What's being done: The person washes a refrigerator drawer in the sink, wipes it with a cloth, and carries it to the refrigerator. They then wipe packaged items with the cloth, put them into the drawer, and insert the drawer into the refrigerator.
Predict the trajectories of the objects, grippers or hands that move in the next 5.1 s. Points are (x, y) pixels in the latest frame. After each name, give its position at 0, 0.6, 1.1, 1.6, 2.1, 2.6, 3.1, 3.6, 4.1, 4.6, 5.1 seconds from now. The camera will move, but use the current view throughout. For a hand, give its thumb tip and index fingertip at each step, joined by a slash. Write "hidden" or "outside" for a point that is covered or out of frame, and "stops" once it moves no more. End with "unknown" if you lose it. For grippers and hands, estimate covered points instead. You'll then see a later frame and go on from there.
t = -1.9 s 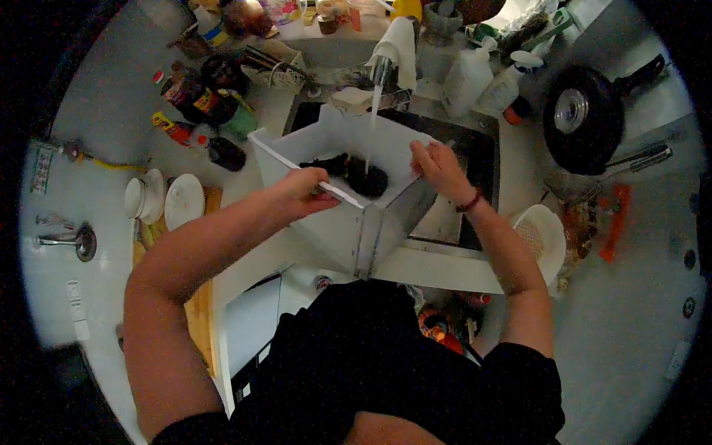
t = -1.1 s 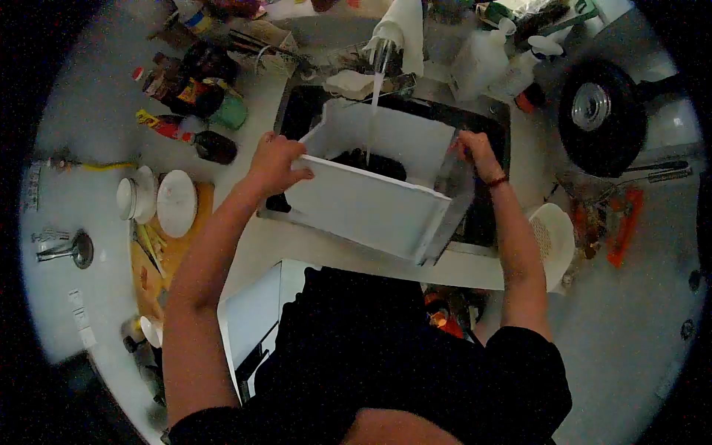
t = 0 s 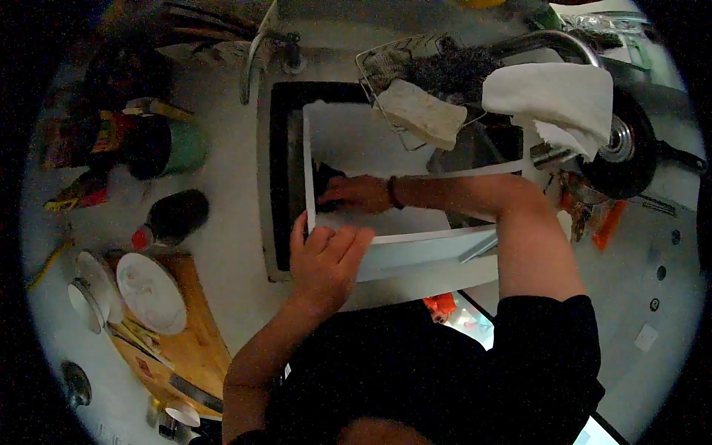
white plastic refrigerator drawer with clear front: (398, 189) (392, 194) (390, 204) (389, 211) (393, 204) (387, 202) (382, 206) (389, 215) (393, 216) (398, 221) (403, 230)
yellow and black cleaning cloth: (330, 187) (332, 217) (431, 203) (446, 211) (384, 230) (396, 217) (407, 206) (405, 202) (414, 189) (400, 235) (443, 219)
left hand: (356, 247)/(365, 232) (343, 249)/(352, 234) (347, 254)/(355, 239) (349, 257)/(354, 243) (350, 253)/(351, 244) (344, 254)/(350, 241) (345, 255)/(350, 243) (352, 261)/(353, 251) (351, 262)/(351, 251) (354, 263)/(354, 252) (361, 262)/(351, 247)
right hand: (339, 210)/(320, 196) (326, 225)/(312, 215) (425, 225)/(419, 217) (466, 209)/(460, 201) (379, 246)/(370, 244) (385, 247)/(377, 246) (395, 225)/(391, 222) (407, 205)/(406, 198) (429, 172)/(428, 165) (416, 220)/(408, 215) (450, 219)/(443, 215)

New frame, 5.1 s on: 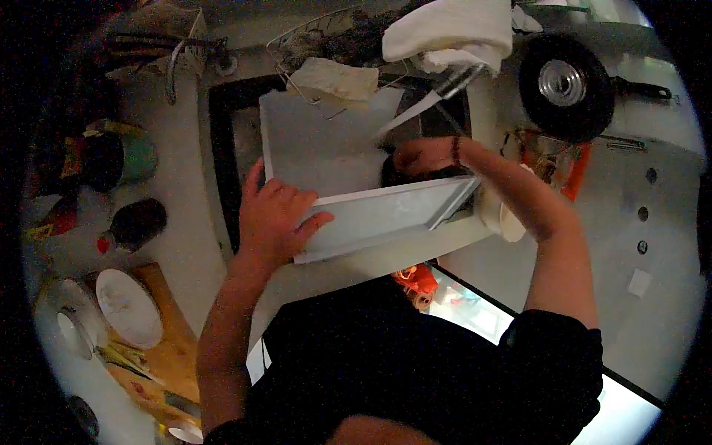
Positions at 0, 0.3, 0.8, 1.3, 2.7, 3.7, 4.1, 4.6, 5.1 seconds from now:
white plastic refrigerator drawer with clear front: (356, 176) (370, 189) (429, 237) (437, 251) (484, 253) (468, 283) (452, 289) (426, 258) (406, 240)
yellow and black cleaning cloth: (398, 170) (410, 180) (410, 180) (410, 180) (410, 180) (410, 180) (410, 180) hidden hidden
left hand: (322, 213)/(309, 199) (344, 217)/(321, 208) (443, 214)/(419, 193) (493, 98)/(484, 57) (545, 205)/(570, 173) (542, 307)/(599, 261) (478, 370)/(529, 373) (390, 346)/(394, 363) (395, 342)/(385, 332)
right hand: (408, 174)/(402, 172) (443, 169)/(436, 166) (467, 196)/(452, 182) (470, 188)/(442, 190) (450, 261)/(424, 266) (428, 288)/(414, 279) (424, 274)/(423, 261) (443, 241)/(447, 226) (452, 231)/(457, 223)

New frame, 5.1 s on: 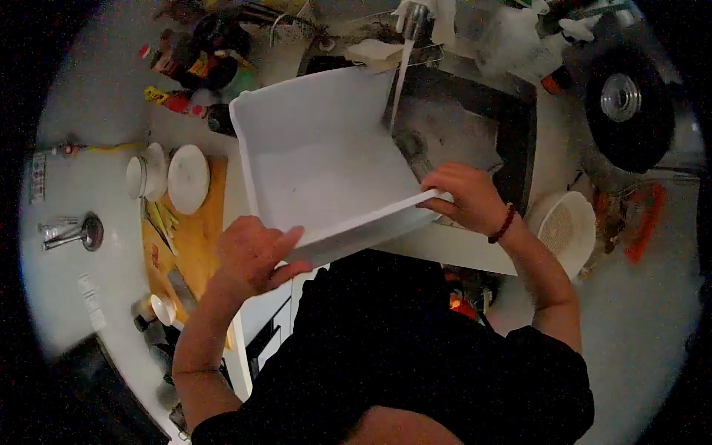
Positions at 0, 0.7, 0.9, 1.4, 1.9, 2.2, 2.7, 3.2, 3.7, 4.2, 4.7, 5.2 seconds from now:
white plastic refrigerator drawer with clear front: (350, 167) (369, 176) (365, 181) (364, 181) (362, 182) (360, 185) (366, 180) (371, 181) (371, 180) (370, 181) (377, 169) (340, 186)
left hand: (301, 259)/(292, 235) (293, 212)/(278, 179) (286, 215)/(271, 178) (295, 210)/(275, 175) (294, 217)/(276, 179) (296, 216)/(280, 180) (296, 212)/(279, 177) (295, 210)/(273, 175) (295, 209)/(274, 176) (297, 211)/(276, 179) (296, 209)/(277, 179) (205, 155)/(222, 144)
right hand: (426, 201)/(433, 193) (446, 207)/(448, 196) (443, 210)/(443, 198) (332, 121)/(332, 128) (384, 108)/(383, 102) (375, 139)/(371, 137) (377, 132)/(376, 131) (408, 129)/(406, 125) (407, 136)/(401, 132) (409, 176)/(411, 178) (468, 108)/(461, 81) (454, 155)/(442, 135)

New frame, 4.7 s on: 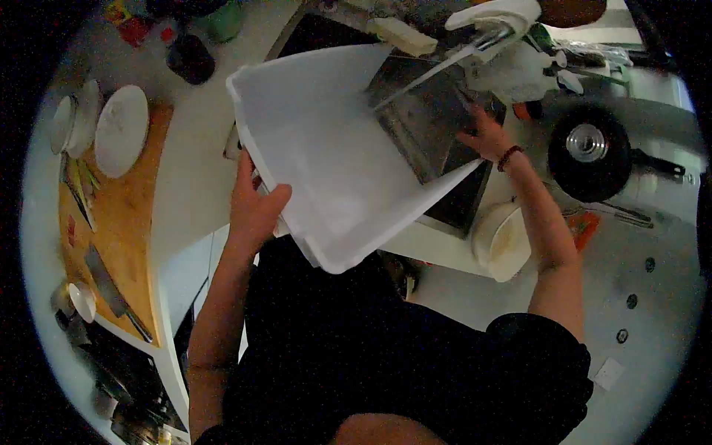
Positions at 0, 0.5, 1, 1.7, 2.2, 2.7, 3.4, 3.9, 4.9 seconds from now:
white plastic refrigerator drawer with clear front: (350, 150) (316, 164) (273, 105) (314, 124) (166, 229) (104, 230) (102, 201) stops
yellow and black cleaning cloth: hidden hidden hidden hidden hidden hidden (309, 155) (320, 107) (372, 131)
left hand: (284, 187)/(255, 144) (207, 85)/(219, 77) unknown
right hand: (469, 116)/(472, 91) (449, 157)/(439, 134) (388, 203)/(371, 184) (401, 197)/(387, 185) (340, 245)/(332, 202) (161, 191)/(131, 153) (252, 117)/(269, 108) (331, 119)/(342, 108) (375, 150)/(381, 123)

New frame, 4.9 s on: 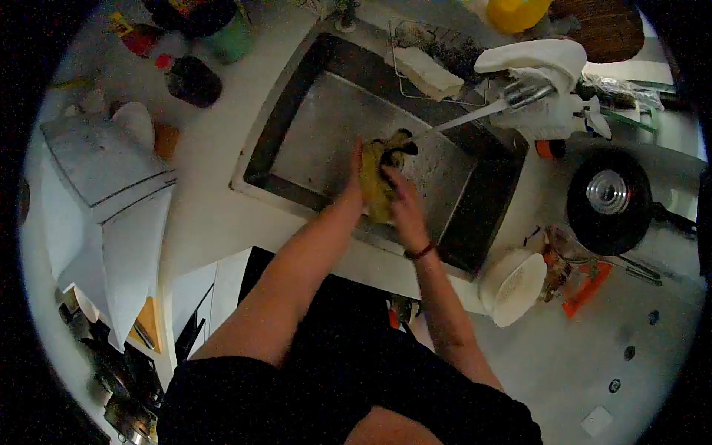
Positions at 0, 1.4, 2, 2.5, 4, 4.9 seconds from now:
yellow and black cleaning cloth: (382, 175) (372, 161) (393, 163) (379, 153) (371, 156) (380, 152)
left hand: (358, 137)/(394, 143) (378, 127)/(388, 135) (378, 141)/(392, 146) (376, 132)/(390, 135) (364, 132)/(378, 133) (377, 133)/(390, 134)
right hand: (384, 197)/(393, 167) (358, 171)/(377, 150) (389, 147)/(395, 135) (379, 155)/(385, 147) (366, 153)/(375, 140) (353, 167)/(359, 152)

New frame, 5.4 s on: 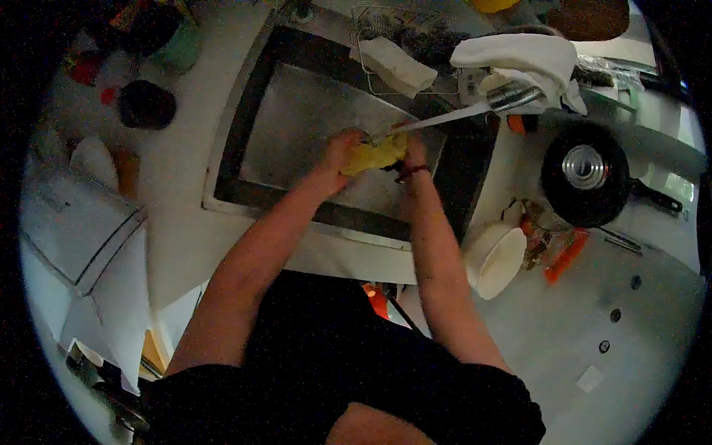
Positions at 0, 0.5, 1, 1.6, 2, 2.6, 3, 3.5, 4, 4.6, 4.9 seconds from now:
yellow and black cleaning cloth: (376, 154) (374, 153) (370, 152) (360, 164) (378, 162) (376, 166) (377, 171) (369, 147) (378, 178) (357, 127) (342, 155)
left hand: (353, 132)/(362, 139) (333, 119)/(339, 121) (367, 160)/(364, 147) (316, 118)/(313, 112) (346, 135)/(362, 156) (376, 146)/(387, 158) (382, 168)/(393, 178) (385, 164)/(371, 140) (382, 168)/(390, 178) (366, 156)/(348, 137) (343, 147)/(339, 163)
right hand: (389, 132)/(388, 127) (401, 132)/(381, 131) (384, 154)/(381, 142) (429, 156)/(427, 148) (406, 166)/(393, 147) (401, 128)/(388, 113) (381, 144)/(370, 135) (366, 121)/(372, 118) (376, 144)/(369, 135) (360, 84)/(357, 96) (427, 82)/(423, 78)

